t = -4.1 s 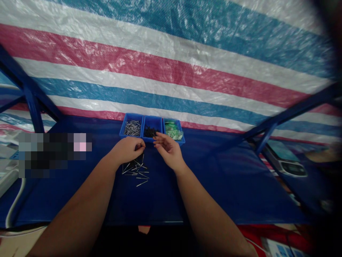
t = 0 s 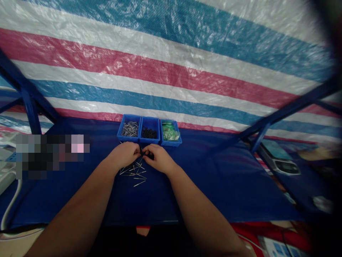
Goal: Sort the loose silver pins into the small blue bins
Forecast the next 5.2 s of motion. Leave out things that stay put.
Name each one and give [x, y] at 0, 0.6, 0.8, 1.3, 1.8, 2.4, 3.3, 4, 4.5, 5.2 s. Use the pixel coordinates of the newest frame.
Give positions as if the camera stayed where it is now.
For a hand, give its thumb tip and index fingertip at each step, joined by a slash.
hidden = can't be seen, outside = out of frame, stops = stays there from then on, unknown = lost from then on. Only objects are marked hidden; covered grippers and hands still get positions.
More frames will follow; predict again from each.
left hand: [139, 154]/[139, 155] [142, 150]/[141, 151] [143, 148]/[143, 149] [146, 149]/[147, 149] [148, 148]/[148, 146] [145, 146]/[146, 144] [144, 144]/[145, 143] [140, 143]/[141, 143] [140, 145]/[142, 144] [137, 142]/[138, 140]
right hand: [146, 157]/[143, 154] [145, 153]/[143, 151] [146, 151]/[143, 149] [148, 151]/[148, 149] [149, 149]/[150, 148] [155, 143]/[155, 144] [149, 144]/[151, 145] [148, 153]/[145, 150] [148, 151]/[146, 152] [149, 149]/[148, 148]

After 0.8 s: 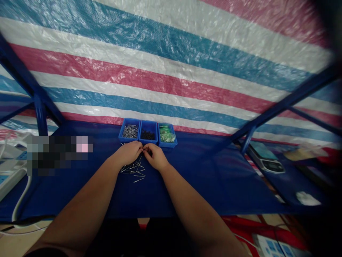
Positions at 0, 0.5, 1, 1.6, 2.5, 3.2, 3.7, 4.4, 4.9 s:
left hand: [142, 149]/[142, 150] [145, 150]/[146, 150] [147, 149]/[147, 147] [144, 147]/[145, 145] [144, 145]/[144, 144] [139, 144]/[140, 144] [140, 145]/[141, 145] [137, 143]/[138, 142] [140, 150]/[141, 147]
right hand: [145, 151]/[143, 150] [146, 151]/[146, 150] [147, 149]/[149, 149] [153, 144]/[153, 144] [148, 144]/[150, 145] [147, 153]/[144, 150] [147, 152]/[145, 152] [148, 149]/[146, 149] [149, 154]/[147, 154]

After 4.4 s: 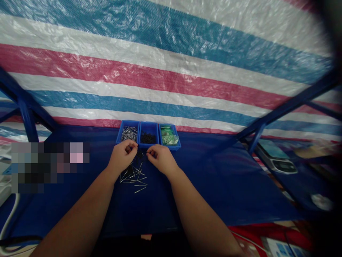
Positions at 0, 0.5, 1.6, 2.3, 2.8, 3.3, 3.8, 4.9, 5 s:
left hand: [136, 148]/[137, 146] [140, 155]/[141, 152] [137, 156]/[139, 153] [143, 150]/[140, 147] [139, 158]/[141, 155] [139, 156]/[139, 159] [142, 153]/[142, 155] [126, 147]/[128, 146] [123, 145]/[125, 144]
right hand: [148, 154]/[147, 154] [149, 160]/[147, 160] [144, 160]/[141, 158] [147, 152]/[147, 151] [146, 153]/[143, 151] [146, 155]/[143, 156] [146, 151]/[142, 145] [146, 155]/[145, 153] [146, 154]/[145, 152]

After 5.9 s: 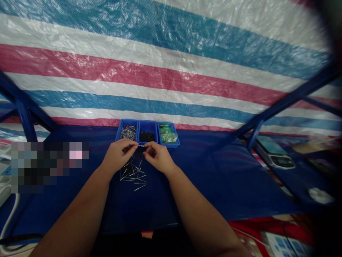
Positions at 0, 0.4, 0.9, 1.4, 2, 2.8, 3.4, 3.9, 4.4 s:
silver pin: [141, 146] [126, 135] hidden hidden hidden hidden hidden hidden hidden
left hand: [136, 147]/[139, 145] [125, 138]/[124, 133] [121, 152]/[122, 151] [122, 154]/[126, 151] [124, 158]/[130, 151] [130, 156]/[133, 150] [133, 155]/[138, 154] [125, 151]/[125, 154] [127, 158]/[128, 157]
right hand: [145, 154]/[143, 148] [143, 157]/[138, 151] [141, 157]/[140, 152] [141, 157]/[138, 154] [139, 158]/[135, 153] [138, 160]/[134, 152] [138, 178]/[136, 162] [142, 180]/[140, 161] [138, 189]/[134, 174]

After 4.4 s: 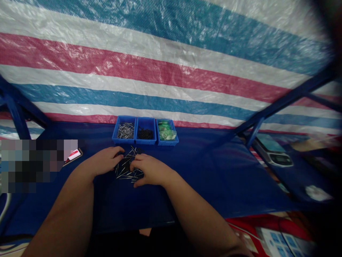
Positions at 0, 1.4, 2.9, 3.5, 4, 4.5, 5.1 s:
pile of loose silver and black pins: [127, 166] [134, 160] [141, 159] [137, 161] stops
silver pin: hidden hidden hidden [144, 153] [140, 143] hidden hidden
left hand: [124, 155]/[126, 154] [129, 171]/[135, 156] [140, 161]/[141, 159] [141, 155]/[143, 156] [134, 145]/[135, 144] [135, 144]/[136, 141] [139, 149]/[139, 151]
right hand: [136, 187]/[132, 172] [145, 163]/[141, 160] [149, 157]/[147, 157] [146, 154]/[144, 154] [147, 154]/[146, 151] stops

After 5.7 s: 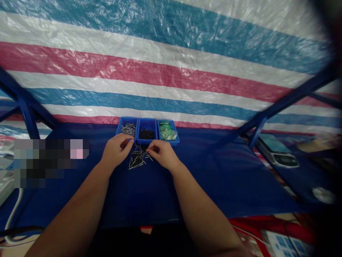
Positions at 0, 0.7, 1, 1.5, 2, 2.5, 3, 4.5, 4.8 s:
silver pin: hidden [142, 141] [130, 136] hidden hidden hidden hidden hidden hidden
silver pin: hidden hidden hidden [146, 152] [134, 133] hidden hidden hidden hidden
silver pin: hidden hidden hidden hidden hidden hidden hidden [144, 148] [140, 140]
left hand: [133, 141]/[134, 139] [137, 143]/[137, 144] [128, 137]/[125, 137] [143, 151]/[141, 151] [130, 137]/[130, 136] [138, 145]/[138, 145] [143, 151]/[145, 149] [142, 149]/[143, 148] [136, 141]/[137, 140]
right hand: [148, 150]/[149, 152] [148, 149]/[151, 147] [151, 161]/[153, 157] [152, 156]/[151, 156] [152, 150]/[152, 149] [153, 155]/[153, 153] [150, 153]/[149, 153] [150, 151]/[148, 151] [149, 150]/[147, 145]

